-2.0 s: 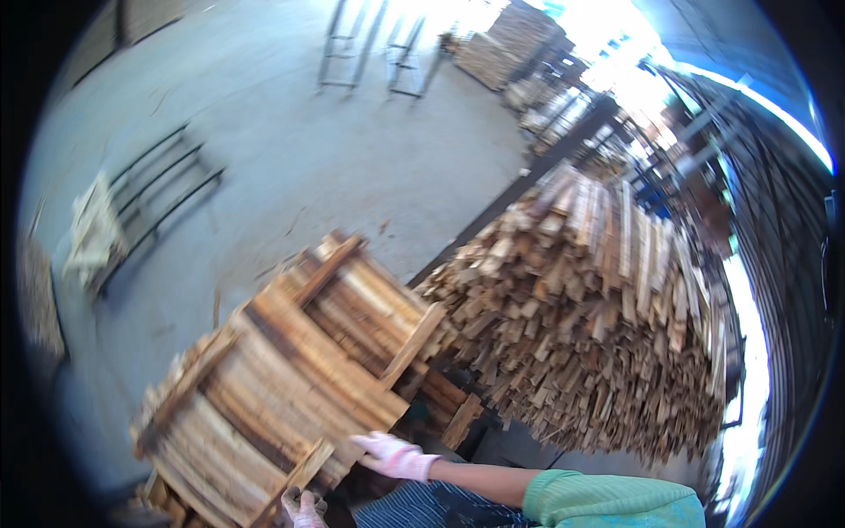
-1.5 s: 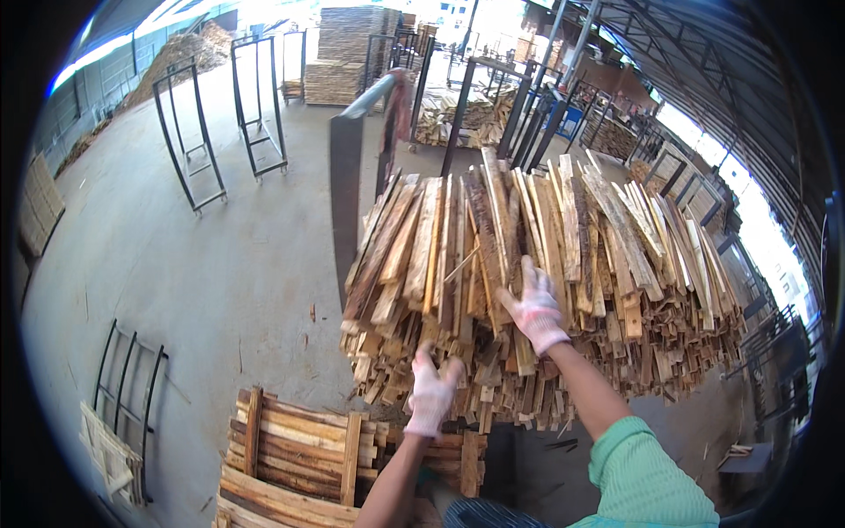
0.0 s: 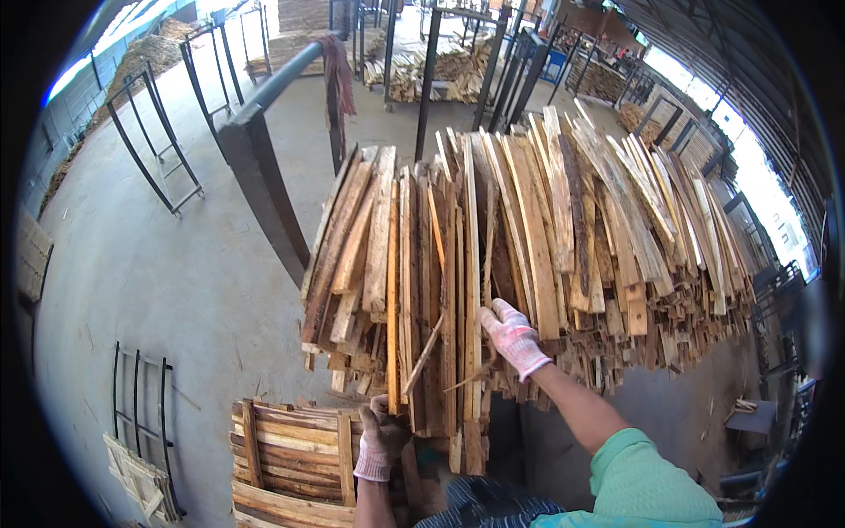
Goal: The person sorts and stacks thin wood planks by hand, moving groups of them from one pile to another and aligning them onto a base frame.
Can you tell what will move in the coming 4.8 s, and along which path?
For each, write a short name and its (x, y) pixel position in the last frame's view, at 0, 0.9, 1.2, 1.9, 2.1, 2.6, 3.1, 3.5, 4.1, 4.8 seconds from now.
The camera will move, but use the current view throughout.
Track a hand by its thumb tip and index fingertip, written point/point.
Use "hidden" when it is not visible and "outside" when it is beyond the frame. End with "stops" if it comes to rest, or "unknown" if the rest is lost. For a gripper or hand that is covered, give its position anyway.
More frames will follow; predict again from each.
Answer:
bundle of thin wood planks: (438, 310) (430, 350) (435, 383) outside outside outside hidden hidden hidden hidden
flat tan plank: hidden hidden hidden hidden hidden hidden outside outside (282, 481) (284, 468)
thin wood splinter: (422, 354) hidden hidden hidden hidden outside outside outside outside (276, 505)
left hand: (373, 406)/(397, 404) (410, 421)/(398, 406) (415, 456)/(409, 432) outside outside outside outside outside outside outside
right hand: (479, 311)/(492, 301) (485, 400)/(454, 393) (462, 417)/(455, 401) outside outside outside outside outside (334, 489)/(308, 467) (299, 457)/(289, 432)

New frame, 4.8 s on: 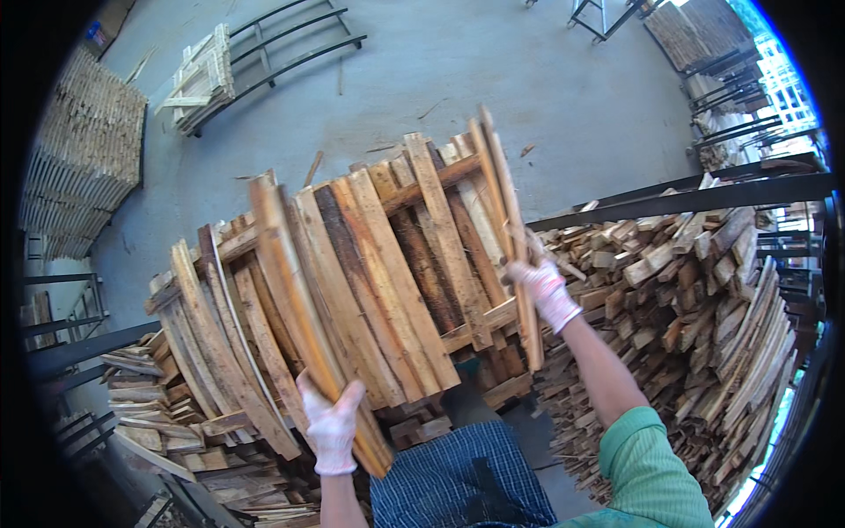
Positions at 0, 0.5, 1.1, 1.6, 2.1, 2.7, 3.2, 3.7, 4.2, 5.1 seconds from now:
orange-brown plank: (314, 337) (373, 309) (373, 309) (371, 283) (378, 306) (453, 252) (446, 252) (432, 250) stops
flat tan plank: (446, 240) (446, 240) (446, 240) (444, 234) (424, 262) (506, 226) (459, 231) (452, 243) stops
pair of narrow tan planks: (511, 238) (496, 244) (526, 308) hidden hidden hidden hidden hidden hidden hidden
pale flat plank: (227, 354) (227, 354) (227, 354) (227, 354) (227, 354) (227, 354) (227, 354) (195, 373) (216, 347) (500, 236)
dark-tipped thin plank: (238, 330) (238, 330) (238, 330) (238, 330) (238, 330) (238, 330) (238, 330) (219, 317) (326, 281) (512, 224)
knotty brown plank: (271, 356) (271, 356) (271, 356) (271, 356) (271, 356) (271, 356) (278, 358) (215, 335) (254, 328) (529, 223)
thin wood splinter: (478, 280) (548, 248) (401, 131) hidden hidden hidden hidden hidden hidden hidden
left hand: (357, 381)/(310, 363) (500, 287)/(450, 246) (394, 121)/(385, 121) (400, 318)/(358, 282) (404, 319)/(363, 293) (470, 263)/(448, 233) (303, 378)/(269, 366) (233, 340)/(200, 328) (246, 348)/(221, 339) (501, 255)/(475, 232)
right hand: (511, 260)/(522, 229) (496, 289)/(514, 253) (536, 357)/(541, 324) (446, 283)/(471, 251) (425, 304)/(452, 272) (510, 265)/(518, 229) (455, 284)/(473, 246) (321, 336)/(314, 309) (242, 335)/(263, 320) (516, 237)/(536, 206)

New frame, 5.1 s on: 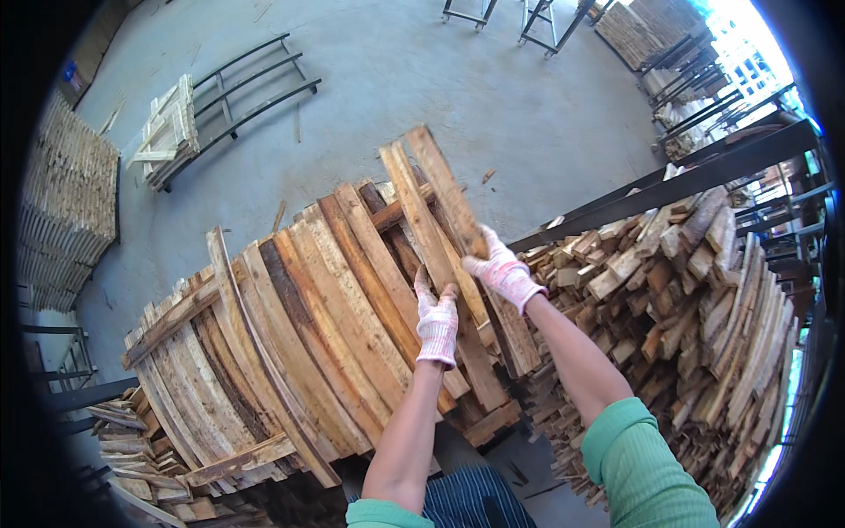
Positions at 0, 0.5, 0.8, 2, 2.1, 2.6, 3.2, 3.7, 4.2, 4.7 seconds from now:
bundle of thin wood planks: hidden hidden hidden (737, 230) (727, 223) (718, 224) (710, 228) (723, 285) (662, 310) (522, 428)
knotty brown plank: (475, 251) (515, 224) (465, 249) hidden hidden hidden hidden hidden hidden hidden
left hand: (449, 289)/(420, 269) (465, 281)/(463, 270) (457, 297)/(446, 286) (689, 211)/(667, 185) (689, 196)/(655, 176) (684, 206)/(652, 190) (678, 215)/(646, 198) (654, 329)/(629, 285) (639, 295)/(593, 277) (485, 448)/(444, 386)
right hand: (463, 267)/(482, 232) (497, 241)/(513, 217) (453, 271)/(478, 244) (728, 277)/(731, 273) (724, 241)/(729, 249) (700, 232)/(711, 229) (697, 236)/(710, 245) (700, 347)/(699, 332) (620, 365)/(593, 349) (537, 462)/(513, 435)

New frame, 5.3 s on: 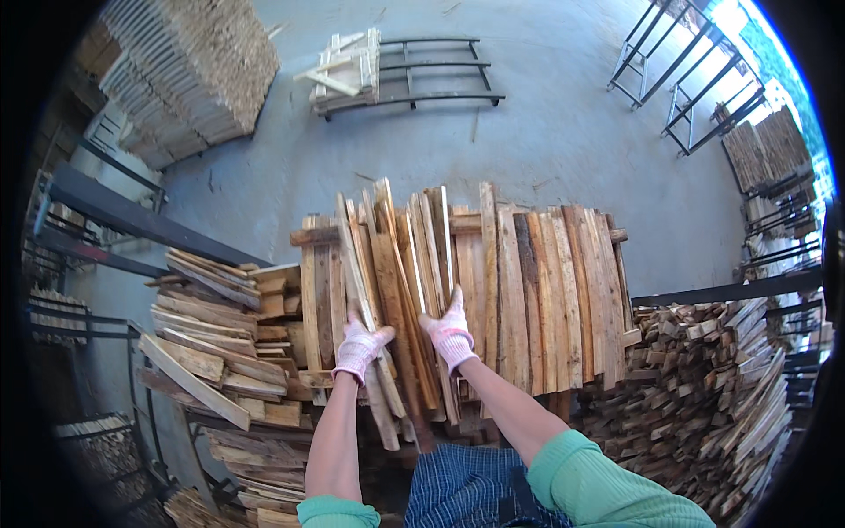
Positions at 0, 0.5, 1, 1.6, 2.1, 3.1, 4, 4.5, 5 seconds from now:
bundle of thin wood planks: (400, 310) (367, 312) hidden hidden hidden hidden hidden hidden hidden
long curved bark-edged plank: (490, 284) (490, 284) (490, 284) (490, 284) (490, 284) (490, 284) (490, 284) (486, 294) (405, 297)
wide tan plank: hidden (440, 303) (563, 314) (603, 292) stops
light flat plank: hidden hidden hidden hidden (493, 307) (623, 294) (621, 276) stops
left hand: (392, 332)/(346, 312) (348, 349)/(317, 325) (433, 323)/(399, 303) (451, 322)/(404, 303) (413, 355)/(370, 336) (422, 335)/(391, 320) (455, 330)/(428, 319) (339, 331)/(311, 318) (342, 328)/(315, 317)
right hand: (421, 318)/(457, 288) (428, 321)/(463, 291) (557, 343)/(577, 313) (604, 301)/(615, 291) (487, 343)/(498, 315) (624, 290)/(631, 288) (590, 294)/(594, 273) (477, 309)/(496, 277) (399, 306)/(408, 266)

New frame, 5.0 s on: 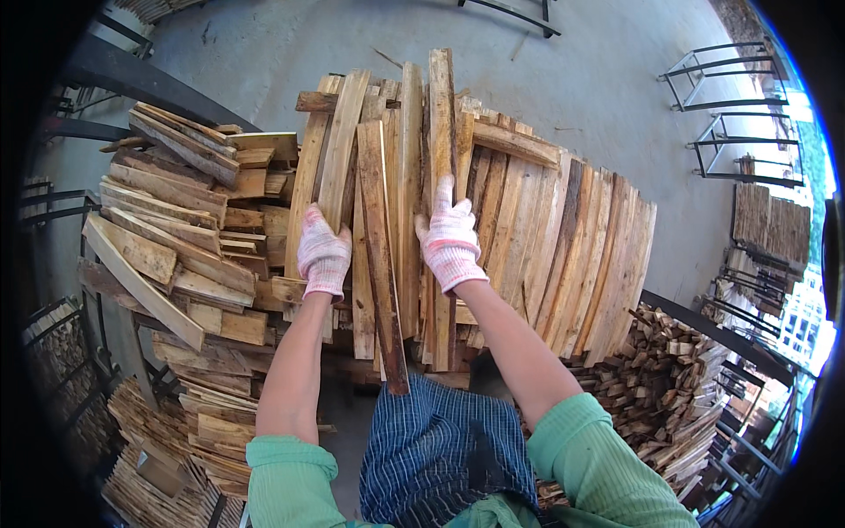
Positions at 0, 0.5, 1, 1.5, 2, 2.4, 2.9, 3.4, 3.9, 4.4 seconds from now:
long curved bark-edged plank: (442, 211) (553, 258) (573, 236) (588, 204) (601, 204) (595, 199) stops
orange-streaked plank: (430, 200) (430, 200) (460, 213) (431, 214) (548, 385) (554, 364) (557, 383) (552, 363) (584, 365) (582, 330)
left hand: (343, 226)/(311, 205) (334, 229)/(302, 208) (496, 258)/(445, 228) (465, 223)/(426, 200) (556, 386)/(550, 385) (559, 366)/(556, 361) (563, 381)/(558, 378) (557, 356)/(552, 353) (596, 374)/(592, 358) (528, 341)/(540, 316)
right hand: (428, 218)/(455, 175) (560, 303)/(561, 268) (593, 254)/(576, 234) (585, 211)/(581, 190) (607, 212)/(594, 192) (628, 269)/(629, 266) (621, 321)/(623, 308) (651, 319)/(641, 313) (596, 385)/(589, 363) (584, 340)/(576, 330)

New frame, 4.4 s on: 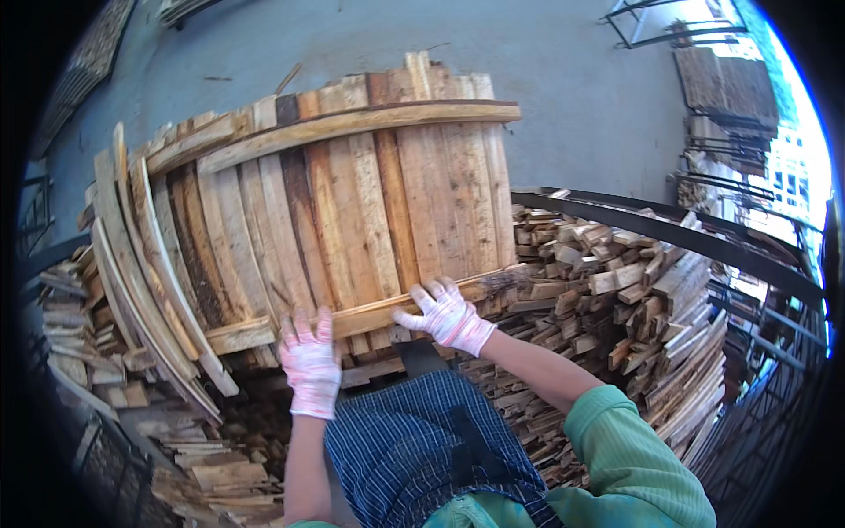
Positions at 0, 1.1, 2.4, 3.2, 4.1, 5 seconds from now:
orange-streaked plank: (396, 312) (366, 320) stops
yellowish speckled plank: hidden (182, 242) (223, 244) (153, 271) (146, 257) (138, 271)
reddish bark-edged plank: (145, 330) (108, 299) (104, 281) (107, 291) (117, 277) (114, 279)
left hand: (329, 345)/(325, 313) (134, 318)/(108, 313) (126, 290)/(97, 270) (167, 315)/(132, 300) (126, 313)/(124, 302) (123, 307)/(116, 307)
right hand: (426, 317)/(399, 310) (167, 272)/(182, 235) (203, 272)/(204, 220) (155, 288)/(149, 238) (131, 284)/(125, 240) (147, 264)/(143, 237)

